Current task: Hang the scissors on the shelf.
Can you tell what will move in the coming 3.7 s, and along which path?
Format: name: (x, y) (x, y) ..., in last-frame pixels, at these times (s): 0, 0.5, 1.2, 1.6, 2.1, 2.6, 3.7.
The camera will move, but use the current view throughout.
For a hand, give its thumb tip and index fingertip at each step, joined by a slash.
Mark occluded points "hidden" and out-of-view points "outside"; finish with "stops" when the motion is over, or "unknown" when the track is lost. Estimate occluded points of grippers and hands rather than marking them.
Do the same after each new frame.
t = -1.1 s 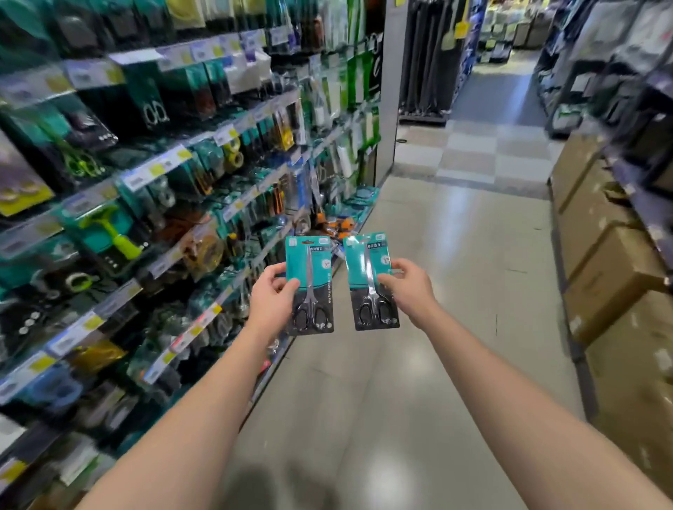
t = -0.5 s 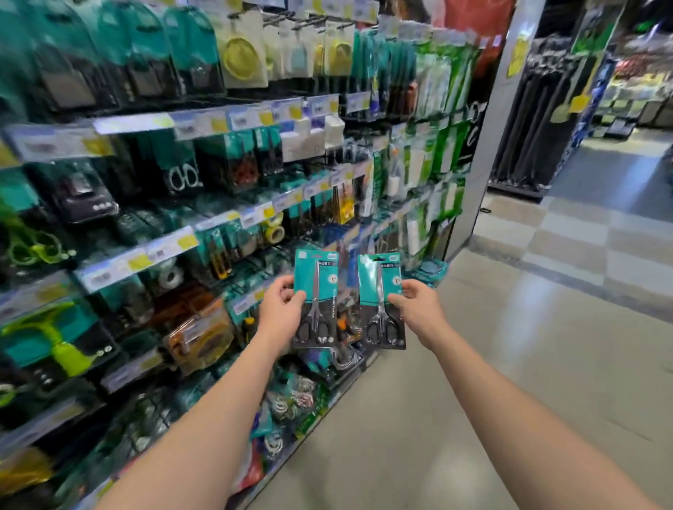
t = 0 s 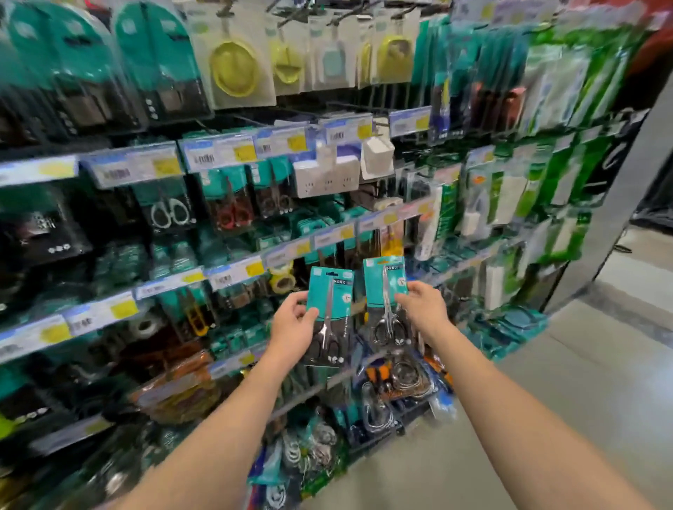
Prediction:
scissors in teal and black pack: (328, 317) (356, 287) (352, 289) (353, 292) (354, 282) (372, 272) (374, 258)
scissors in teal and black pack: (387, 302) (387, 261) (382, 257) (384, 255) (374, 248) (367, 233) hidden
left hand: (313, 309)/(312, 298) (341, 281)/(343, 272) (341, 284)/(337, 277) (342, 287)/(338, 281) (341, 278)/(341, 270) (361, 267)/(359, 259) (362, 252)/(349, 246)
right hand: (393, 298)/(397, 293) (390, 255)/(388, 253) (382, 248)/(379, 245) (385, 246)/(383, 242) (376, 237)/(373, 234) (381, 264)/(379, 261) (385, 253)/(378, 243)

